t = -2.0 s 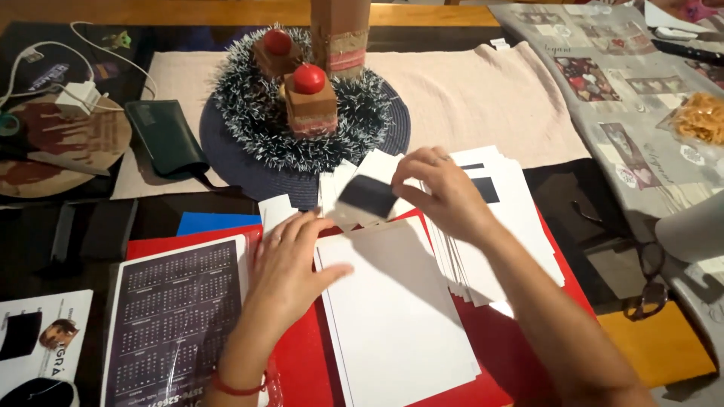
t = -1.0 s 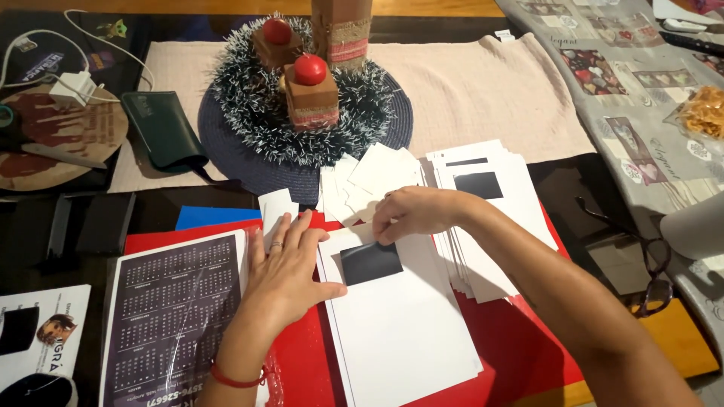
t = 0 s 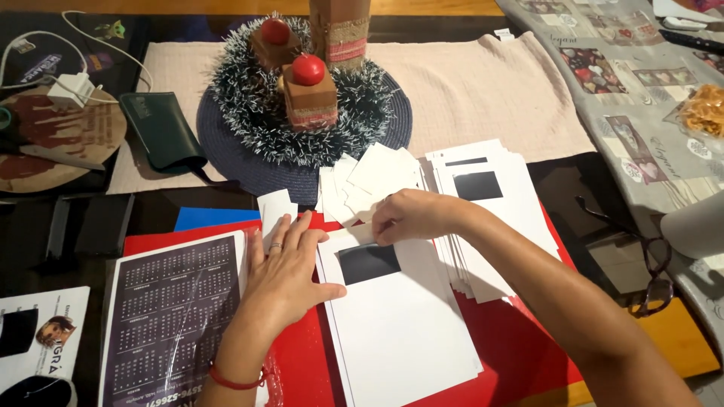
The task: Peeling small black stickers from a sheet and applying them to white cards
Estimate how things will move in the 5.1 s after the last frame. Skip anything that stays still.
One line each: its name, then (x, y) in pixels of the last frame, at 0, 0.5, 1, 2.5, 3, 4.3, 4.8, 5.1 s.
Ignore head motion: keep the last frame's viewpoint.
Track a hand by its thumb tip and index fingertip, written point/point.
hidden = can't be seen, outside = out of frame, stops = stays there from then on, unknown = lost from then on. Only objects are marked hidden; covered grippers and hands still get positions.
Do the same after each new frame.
black rectangular sticker: (369, 262) (361, 262) (357, 262) (372, 255) (390, 239) (506, 174) (485, 184) (485, 184)
large white card: (399, 313) (399, 313) (399, 313) (400, 316) (405, 306) (523, 225) (507, 227) (507, 227)
left hand: (341, 294)/(325, 241) (340, 294)/(324, 241) (342, 292)/(325, 242) (341, 289)/(324, 228) (347, 289)/(327, 219) (343, 266)/(319, 253) (346, 273)/(308, 251) (347, 279)/(323, 247)
right hand: (380, 243)/(384, 245) (373, 259)/(385, 237) (360, 271)/(352, 253) (406, 227)/(407, 225) (435, 207)/(444, 231) (548, 156)/(555, 176) (495, 184)/(514, 162) (419, 394)/(385, 373)

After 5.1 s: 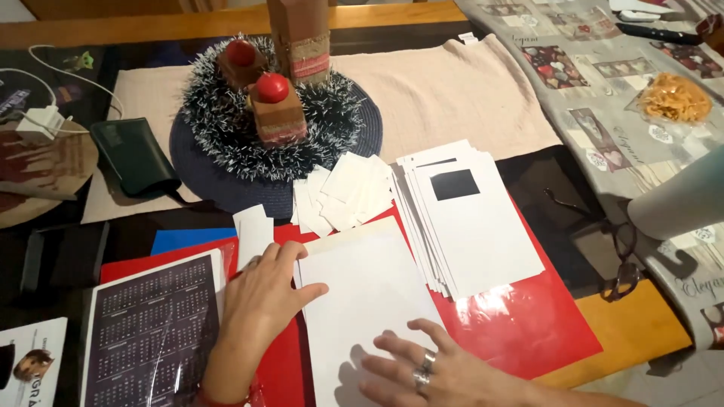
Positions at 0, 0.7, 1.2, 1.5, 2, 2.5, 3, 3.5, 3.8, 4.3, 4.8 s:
black rectangular sticker: (255, 232) (255, 232) (255, 232) (255, 232) (250, 242) (253, 229) (276, 195) (286, 219) (298, 226) (299, 219) (297, 211)
left hand: (325, 289)/(300, 259) (290, 265)/(295, 256) (284, 261)/(296, 253) (278, 251)/(283, 239) (219, 235)/(194, 207) (222, 230)/(203, 207) (256, 225)/(217, 205) (280, 229)/(294, 221) (288, 235)/(282, 202) (288, 233)/(288, 215) (312, 248)/(297, 204)
right hand: (401, 397)/(364, 378) (405, 392)/(392, 381) (414, 390)/(389, 374) (376, 343)/(363, 312) (258, 268)/(252, 222) (251, 219)/(258, 207) (299, 174)/(291, 174) (292, 212)/(299, 205) (293, 215)/(302, 186) (300, 208)/(310, 194) (308, 211)/(304, 198)

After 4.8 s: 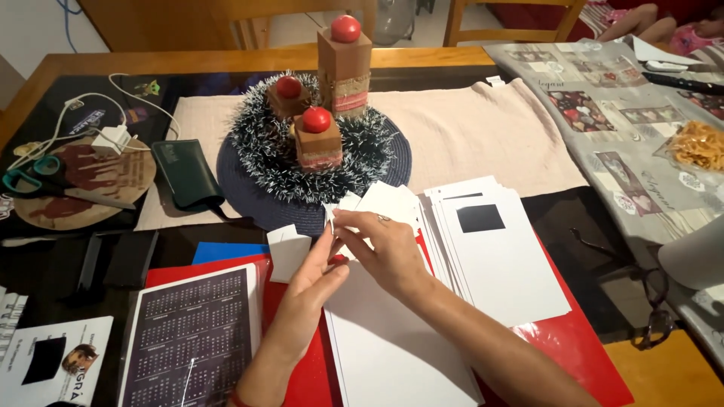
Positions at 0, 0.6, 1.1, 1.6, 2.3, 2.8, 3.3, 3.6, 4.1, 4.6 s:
black rectangular sticker: (335, 232) (335, 234) (335, 234) (336, 235) (340, 238) (339, 238) (327, 242) (322, 225) (326, 232) (381, 218)
white sticker backing paper: hidden hidden hidden hidden hidden hidden (343, 235) (374, 184) (379, 208) (379, 208)
left hand: (344, 267)/(331, 226) (353, 275)/(333, 224) (353, 276)/(332, 224) (351, 278)/(333, 225) (351, 277)/(335, 227) (352, 278)/(334, 226) (327, 254)/(331, 255) (302, 245)/(307, 245) (307, 245)/(314, 247) (358, 283)/(336, 243)
right hand: (342, 232)/(339, 220) (341, 234)/(336, 221) (340, 236)/(337, 226) (341, 234)/(336, 224) (341, 229)/(335, 225) (341, 229)/(334, 225) (341, 233)/(336, 232) (405, 173)/(398, 175) (347, 251)/(350, 207) (410, 210)/(408, 208)

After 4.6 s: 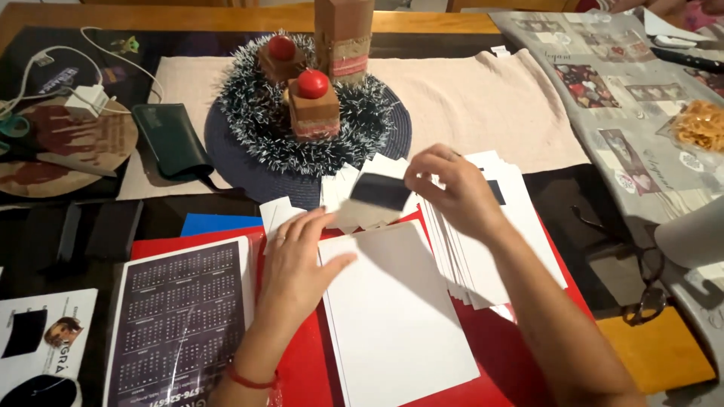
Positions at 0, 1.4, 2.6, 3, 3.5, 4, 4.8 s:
black rectangular sticker: (380, 191) (373, 266) (367, 264) (363, 263) stops
left hand: (354, 258)/(332, 217) (348, 301)/(321, 243) stops
right hand: (410, 184)/(408, 182) (387, 243)/(389, 249) (378, 242)/(379, 243) (375, 254)/(383, 237) (359, 275)/(353, 253) (377, 272)/(373, 247) (362, 278)/(349, 245)

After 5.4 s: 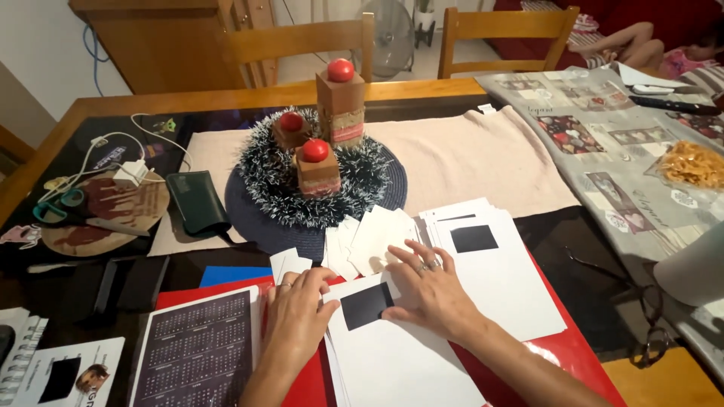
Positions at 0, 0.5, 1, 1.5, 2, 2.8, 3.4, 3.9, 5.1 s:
black rectangular sticker: (368, 305) (368, 286) (496, 204) (478, 243) stops
large white card: (398, 358) (393, 343) (510, 266) (501, 285) stops
white-backed sticker: (293, 266) (293, 266) (293, 266) (293, 266) (293, 266) (293, 266) (293, 266) (287, 283) (336, 257)
left hand: (336, 305)/(333, 283) (326, 277)/(330, 272) (319, 274)/(322, 269) (322, 283)/(323, 273) (311, 289)/(312, 283) (311, 286)/(322, 274) (252, 264)/(246, 246) (245, 265)/(238, 248) (352, 295)/(342, 255)
right hand: (383, 316)/(390, 270) (407, 275)/(403, 261) (533, 213)/(526, 223) (511, 240)/(532, 251) (461, 378)/(462, 336) (462, 401)/(462, 357) (442, 355)/(443, 321) (289, 304)/(294, 269) (344, 265)/(338, 242)

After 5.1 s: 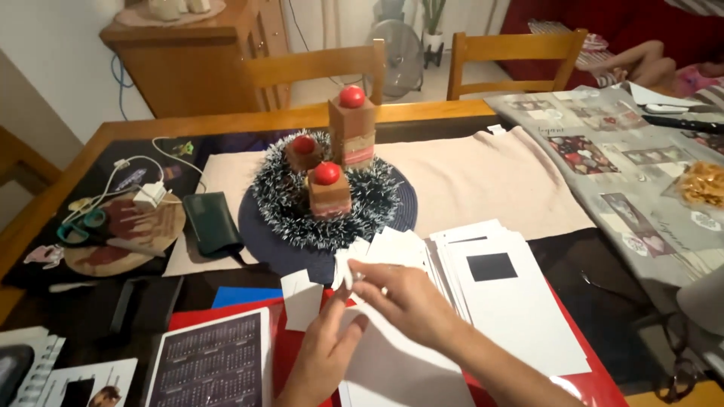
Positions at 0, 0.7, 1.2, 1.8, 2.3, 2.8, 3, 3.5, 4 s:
left hand: (363, 319)/(352, 276) (373, 331)/(350, 280) (372, 332)/(348, 278) (372, 330)/(347, 278) (373, 331)/(347, 282) (372, 330)/(347, 278) (370, 331)/(346, 276) (374, 332)/(350, 281) (380, 338)/(344, 272)
right hand: (355, 288)/(349, 264) (351, 286)/(352, 278) stops

